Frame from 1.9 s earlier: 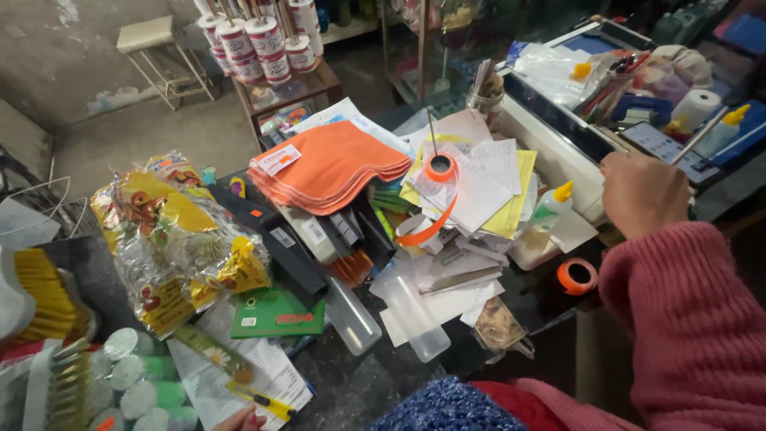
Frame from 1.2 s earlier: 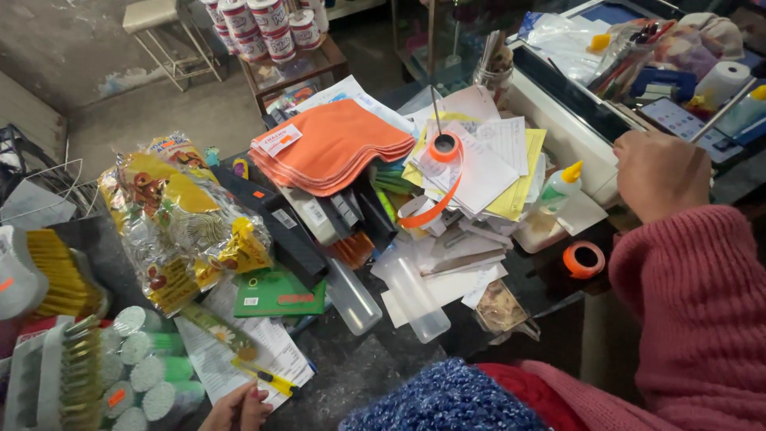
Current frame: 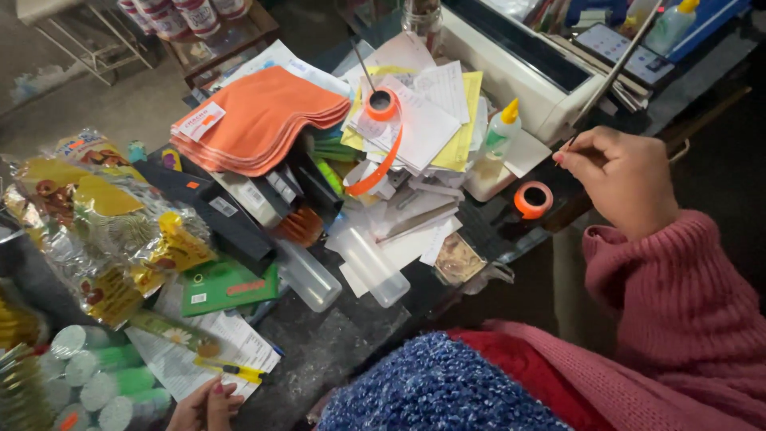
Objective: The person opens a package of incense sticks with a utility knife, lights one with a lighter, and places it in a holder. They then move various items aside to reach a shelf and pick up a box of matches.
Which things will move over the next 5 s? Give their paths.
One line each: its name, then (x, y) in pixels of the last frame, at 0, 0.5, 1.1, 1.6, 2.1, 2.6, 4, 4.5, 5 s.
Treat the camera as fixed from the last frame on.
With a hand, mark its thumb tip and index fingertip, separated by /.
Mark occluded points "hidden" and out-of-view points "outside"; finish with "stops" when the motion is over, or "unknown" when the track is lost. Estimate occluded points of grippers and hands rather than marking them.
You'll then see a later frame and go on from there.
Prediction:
lit incense stick: (586, 115) (552, 130) (575, 153) (575, 150) (576, 149) (574, 146) (566, 140) (560, 135) (553, 132)
left hand: (216, 387)/(223, 370) (212, 388)/(215, 377) (210, 387)/(213, 377) (209, 388)/(211, 377) (213, 389)/(215, 375) (214, 387)/(216, 376) (215, 390)/(218, 377) (214, 390)/(213, 379) (213, 395)/(213, 384)
right hand: (560, 155)/(568, 149) (545, 193)/(551, 183) (555, 187)/(556, 184) (553, 185)/(556, 183) (551, 181)/(561, 182) (550, 178)/(558, 177) (540, 176)/(547, 173) (529, 181)/(531, 176) (526, 181)/(529, 177)

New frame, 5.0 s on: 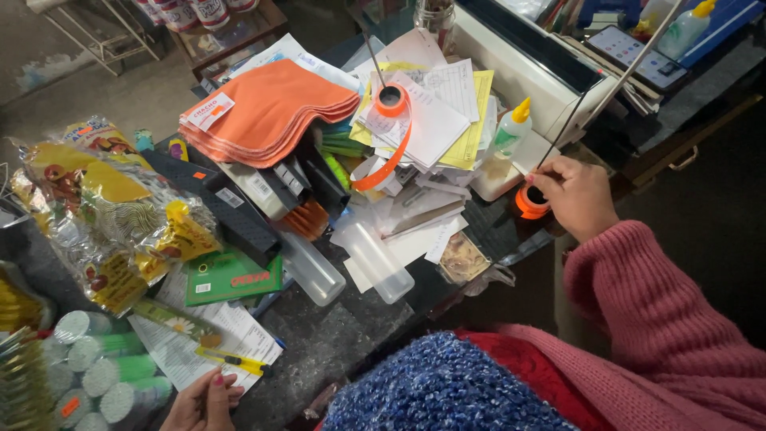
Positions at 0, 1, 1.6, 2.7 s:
lit incense stick: (561, 131) (726, 130) (545, 159) (405, 34)
left hand: (214, 382)/(214, 371) (222, 359)/(242, 375) (227, 354)/(243, 365) (229, 370)/(228, 360)
right hand: (532, 178)/(536, 175) (651, 182)/(661, 185) (563, 205)/(567, 197) (398, 92)/(398, 89)

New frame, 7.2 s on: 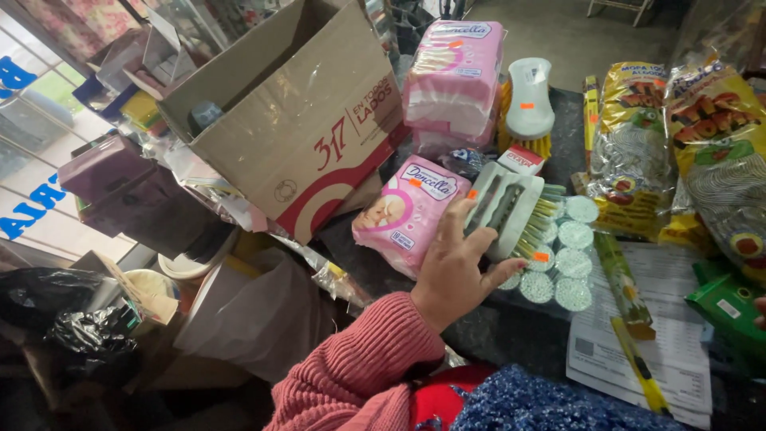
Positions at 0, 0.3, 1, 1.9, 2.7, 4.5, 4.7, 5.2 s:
grey-handled scrub brush: (515, 218) (518, 219) (519, 227) (518, 226) (574, 232) (566, 228) stops
left hand: (521, 266)/(490, 237) (511, 244)/(493, 214) (501, 226)/(480, 188) (513, 233)/(484, 214) (576, 257)/(593, 206) (447, 224)/(432, 184) (459, 231)/(444, 186) (513, 260)/(511, 233)

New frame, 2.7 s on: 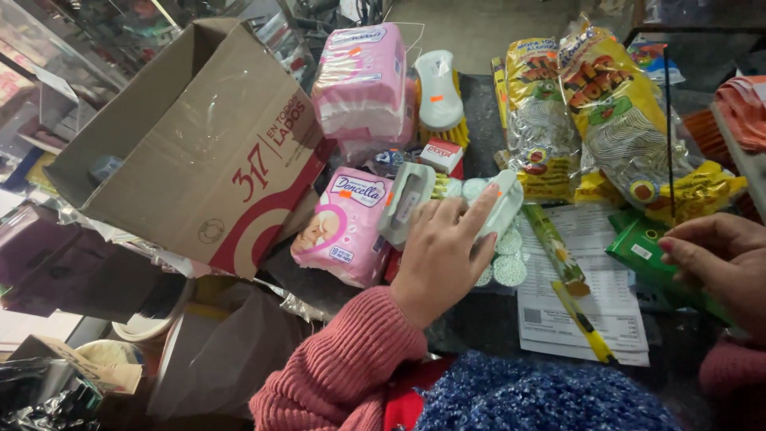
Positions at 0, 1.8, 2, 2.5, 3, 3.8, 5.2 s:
lit incense stick: (669, 138) (683, 143) (678, 129) (664, 141) (658, 142) (732, 117) outside
left hand: (494, 238)/(496, 186) (379, 227)/(358, 191) (388, 234)/(364, 192) (438, 254)/(430, 228) (429, 265)/(422, 238) (423, 269)/(415, 243) (576, 339)/(582, 327)
right hand: (670, 244)/(669, 238) (673, 232)/(676, 235) (679, 239)/(679, 239) (666, 249)/(672, 250) (661, 244)/(653, 241) (706, 223)/(710, 229) outside

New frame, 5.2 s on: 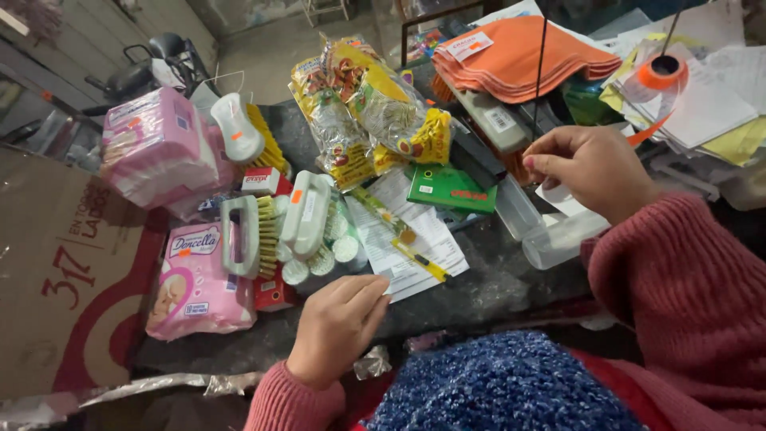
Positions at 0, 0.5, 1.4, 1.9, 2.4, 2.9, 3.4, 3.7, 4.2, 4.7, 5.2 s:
lit incense stick: (540, 69) (612, 47) outside (475, 11) (486, 21) outside (586, 27) outside outside (707, 87) (740, 87)
stack of orange cloths: (521, 57) (521, 57) (521, 57) (521, 57) (519, 42) (520, 17) (552, 46) (565, 45) stops
left hand: (386, 297)/(385, 286) (504, 203)/(496, 176) (510, 178)/(501, 156) (511, 178)/(500, 160) (509, 179)/(497, 157) stops
right hand: (532, 159)/(527, 159) (595, 136)/(588, 136) (607, 80)/(598, 84) (479, 91)/(477, 95) (493, 75)/(491, 80) (556, 5)/(556, 13) (594, 56)/(595, 54) (626, 37)/(616, 40) (710, 61)/(712, 60) (673, 151)/(677, 153) (663, 151)/(663, 150)

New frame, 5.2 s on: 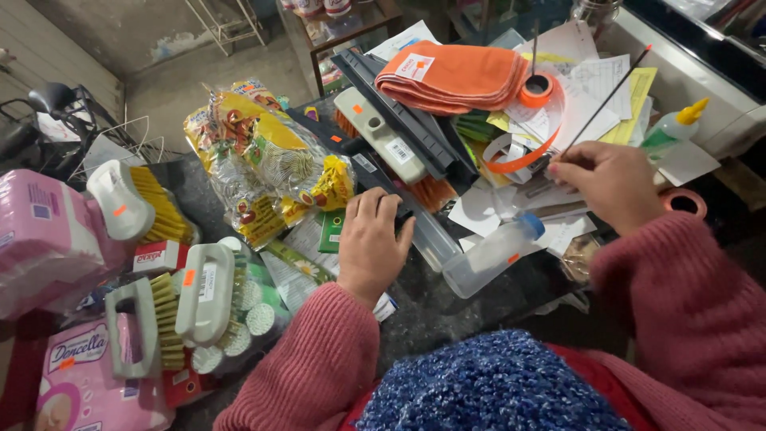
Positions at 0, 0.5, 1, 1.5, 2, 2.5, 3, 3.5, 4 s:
lit incense stick: (603, 104) (564, 142) (664, 126) (725, 118) (690, 124) (635, 106) (571, 113) (555, 109) (558, 114)
black binder clip: hidden hidden hidden hidden (524, 192) (511, 204) (504, 212) stops
left hand: (411, 221)/(397, 199) (412, 222)/(398, 198) (500, 240)/(487, 236) (530, 167)/(530, 171) (512, 200)/(510, 193) (493, 209)/(488, 209) (489, 216)/(483, 215) stops
right hand: (554, 170)/(554, 168) (543, 165)/(547, 156) (595, 164)/(595, 162) (622, 174)/(616, 171) (616, 174)/(605, 171) (558, 189)/(546, 190) (525, 194)/(523, 191) (523, 201)/(527, 195) (524, 200)/(524, 196)

